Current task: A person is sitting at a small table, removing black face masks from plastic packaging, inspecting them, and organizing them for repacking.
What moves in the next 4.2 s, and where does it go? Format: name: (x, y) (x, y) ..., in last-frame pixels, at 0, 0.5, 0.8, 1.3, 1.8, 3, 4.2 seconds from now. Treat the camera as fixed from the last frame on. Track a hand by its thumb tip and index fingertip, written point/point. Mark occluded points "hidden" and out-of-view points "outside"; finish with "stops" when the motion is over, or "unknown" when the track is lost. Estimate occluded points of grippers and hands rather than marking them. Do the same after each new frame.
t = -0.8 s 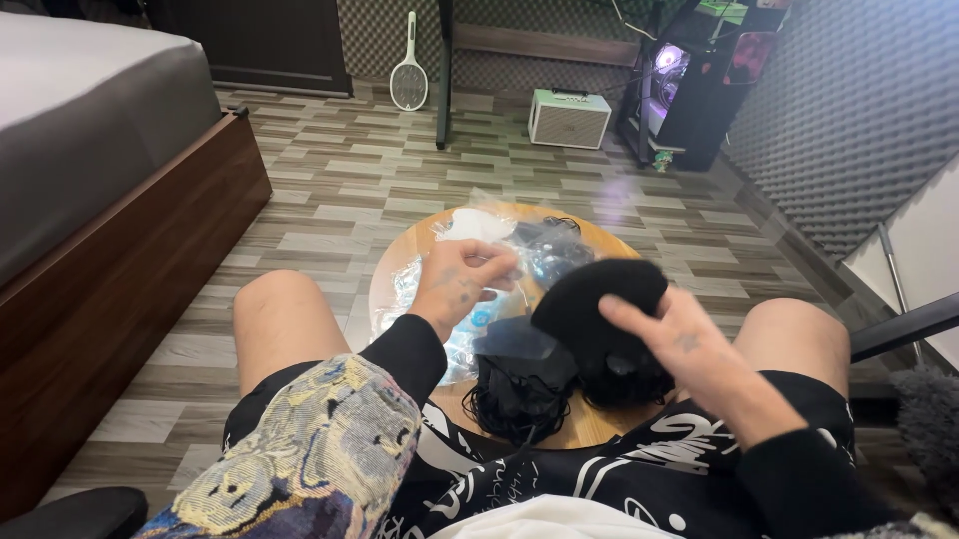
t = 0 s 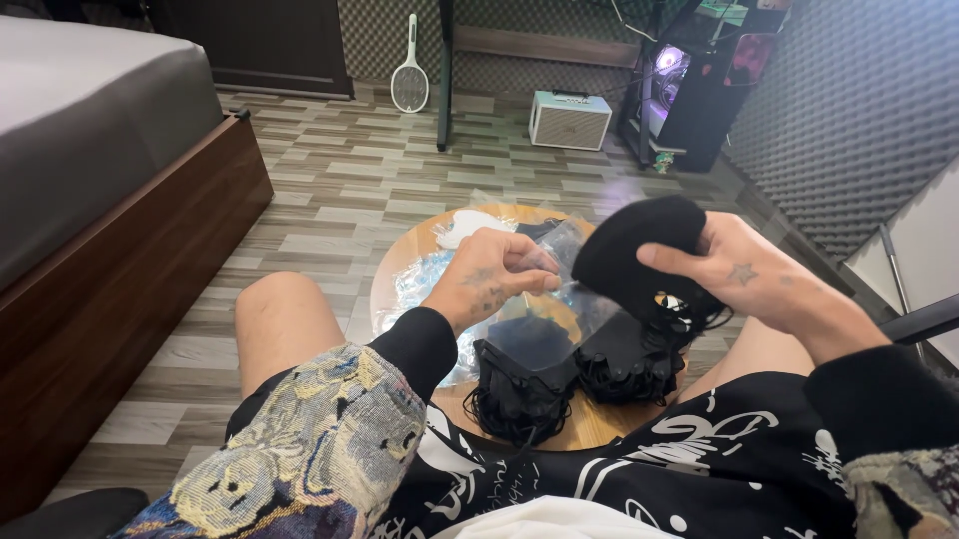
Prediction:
stack of black face masks: (644, 264) (638, 276) (633, 286) (618, 304) (595, 312) (589, 299) (616, 209)
clear plastic bag: (535, 311) (539, 327) (544, 334) (547, 331) (550, 333) (587, 308) (604, 206)
left hand: (560, 284)/(556, 281) (570, 286)/(564, 281) (585, 294)/(577, 280) (594, 294)/(588, 246) (600, 289)/(592, 234) (588, 282)/(575, 284) (580, 253)/(581, 252)
right hand: (637, 252)/(617, 247) (631, 263)/(609, 272) (619, 274)/(596, 275) (592, 300)/(613, 302) (610, 295)/(630, 308) (600, 283)/(605, 300) (669, 225)/(660, 231)

